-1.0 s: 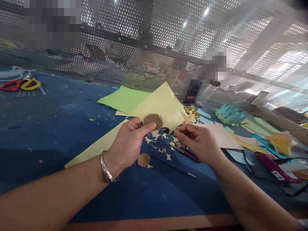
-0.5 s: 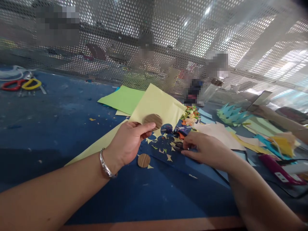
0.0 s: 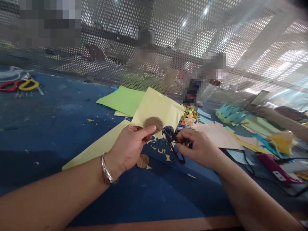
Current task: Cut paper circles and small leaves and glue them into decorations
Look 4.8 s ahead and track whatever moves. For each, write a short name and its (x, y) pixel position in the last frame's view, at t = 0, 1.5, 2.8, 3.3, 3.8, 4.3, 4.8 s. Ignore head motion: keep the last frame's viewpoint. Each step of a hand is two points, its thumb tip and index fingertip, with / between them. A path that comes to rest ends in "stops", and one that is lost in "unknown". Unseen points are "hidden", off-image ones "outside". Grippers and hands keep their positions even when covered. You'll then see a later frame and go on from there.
larger brown cardboard disc: (153, 124) (156, 126) (158, 128) (158, 127) (158, 128) (157, 126) (150, 122)
small dark thread snips: (175, 146) (173, 136) (173, 133) (172, 132) (172, 131) stops
left hand: (159, 126)/(157, 130) (164, 128)/(162, 129) (166, 129)/(164, 125) (164, 129)/(162, 124) (167, 129)/(163, 123) (162, 128)/(163, 123) (155, 122)/(152, 118)
right hand: (179, 145)/(181, 147) (174, 130)/(174, 143) (175, 129)/(178, 141) (175, 129)/(176, 141) (174, 129)/(176, 141) (174, 129)/(170, 139) (174, 128)/(169, 141)

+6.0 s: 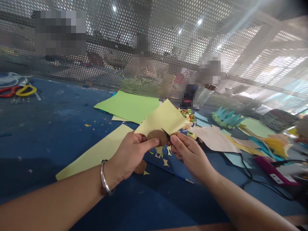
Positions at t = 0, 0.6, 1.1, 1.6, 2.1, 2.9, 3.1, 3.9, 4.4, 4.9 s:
pale yellow paper sheet: (164, 119) (163, 121) (165, 120) (167, 123) (167, 124) (169, 123) (171, 126) (172, 128) (174, 130) (174, 130)
left hand: (162, 141)/(156, 149) (159, 138)/(159, 137) (159, 138)/(159, 138) (159, 139)/(157, 140) (160, 140)/(157, 143) (160, 138)/(160, 139) (162, 140)/(161, 141) (161, 141)/(164, 141) (159, 144)/(163, 143) (160, 144)/(164, 141)
right hand: (171, 136)/(171, 148) (171, 137)/(169, 148) (171, 137)/(172, 149) (172, 138)/(171, 148) (172, 138)/(175, 149) stops

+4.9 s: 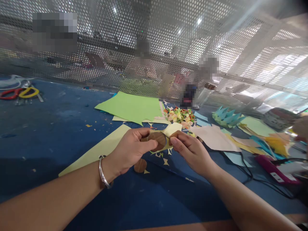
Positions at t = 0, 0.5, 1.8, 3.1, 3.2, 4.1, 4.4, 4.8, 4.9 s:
pale yellow paper sheet: (173, 129) (170, 129) (172, 140) stops
small dark thread snips: (169, 139) (169, 140) (177, 138) (172, 138) stops
left hand: (160, 143)/(164, 140) (160, 147)/(159, 148) (165, 146)/(161, 143) (165, 141)/(165, 139) (164, 141)/(166, 140) (162, 141)/(165, 141) (161, 141)/(163, 141) stops
right hand: (171, 139)/(176, 149) (170, 140)/(173, 149) (165, 145)/(169, 147) (174, 138)/(175, 151) (174, 138)/(175, 151) (174, 139)/(177, 152) stops

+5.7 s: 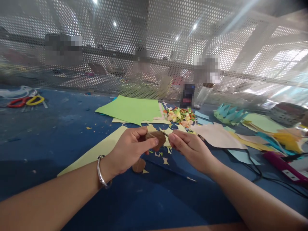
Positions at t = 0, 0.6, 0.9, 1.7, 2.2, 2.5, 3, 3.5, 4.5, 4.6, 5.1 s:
larger brown cardboard disc: (156, 139) (157, 147) (159, 144) (157, 140) (157, 142) (157, 141) (157, 141) (156, 142) (156, 144) stops
small dark thread snips: (167, 135) (174, 137) (176, 134) (168, 138) stops
left hand: (159, 140)/(159, 142) (165, 150)/(160, 155) (166, 144)/(165, 149) (163, 142)/(165, 145) (162, 143)/(164, 148) (162, 143)/(163, 149) (161, 144)/(162, 148) (161, 144)/(160, 150) (163, 146)/(161, 153) (163, 147)/(161, 153) (162, 148)/(157, 155)
right hand: (169, 135)/(176, 149) (162, 145)/(167, 145) (164, 140)/(169, 142) (168, 137)/(174, 149) (169, 138)/(176, 150) (168, 138)/(175, 151) (168, 139)/(178, 151) (168, 140)/(181, 151) stops

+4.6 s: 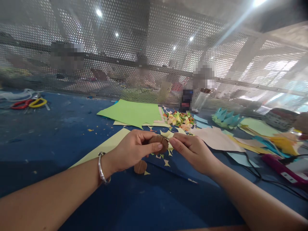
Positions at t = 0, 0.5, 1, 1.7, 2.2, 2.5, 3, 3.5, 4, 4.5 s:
pale yellow paper sheet: (167, 135) (167, 135) (167, 135) (167, 135) (167, 135) (170, 141) (172, 139) (185, 126) (189, 130) (187, 127)
larger brown cardboard disc: (159, 144) (157, 145) (158, 146) (158, 149) (153, 138) (147, 145) (142, 149) (139, 133) (139, 136) (140, 137)
small dark thread snips: (168, 139) (168, 139) (167, 142) (167, 141) (173, 134) (173, 135) (180, 139) (197, 126) (196, 125) (173, 138)
left hand: (166, 146)/(163, 152) (164, 147)/(160, 154) (165, 151)/(162, 157) (165, 154)/(165, 159) (158, 136)/(156, 136) (153, 143)/(152, 140) (150, 156)/(145, 146) (146, 138)/(142, 130) (145, 139)/(142, 130) (144, 176)/(142, 163)
right hand: (170, 140)/(183, 151) (169, 140)/(183, 152) (169, 142)/(180, 153) (168, 142)/(182, 153) (174, 134)/(179, 146) (171, 136)/(177, 145) (182, 147)/(182, 142) (194, 127)/(194, 126) (193, 126)/(196, 126) (170, 142)/(173, 143)

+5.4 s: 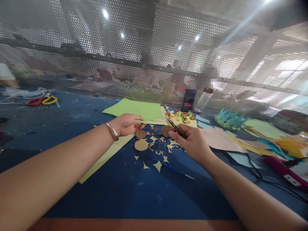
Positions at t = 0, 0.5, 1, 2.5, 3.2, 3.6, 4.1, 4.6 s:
smaller brown cardboard disc: (167, 132) (169, 130) (168, 130) (158, 140) (157, 134) (157, 132) (158, 134) (158, 135)
small dark thread snips: (177, 130) (179, 127) (177, 129) (168, 134) (173, 129) stops
pointed green paper sheet: (130, 109) (131, 110) (128, 108) (150, 115) (143, 112) stops
left hand: (145, 119)/(144, 120) (122, 105)/(120, 102) (110, 94)/(111, 95) (160, 134)/(166, 130) (157, 131)/(151, 136) (157, 129)/(154, 135) (159, 127)/(162, 134) (158, 126)/(164, 136)
right hand: (169, 133)/(175, 138) (172, 130)/(176, 136) (171, 130)/(174, 136) (162, 139)/(172, 146) (161, 134)/(169, 140) (165, 131)/(172, 139) (163, 133)/(171, 142) (163, 135)/(169, 141)

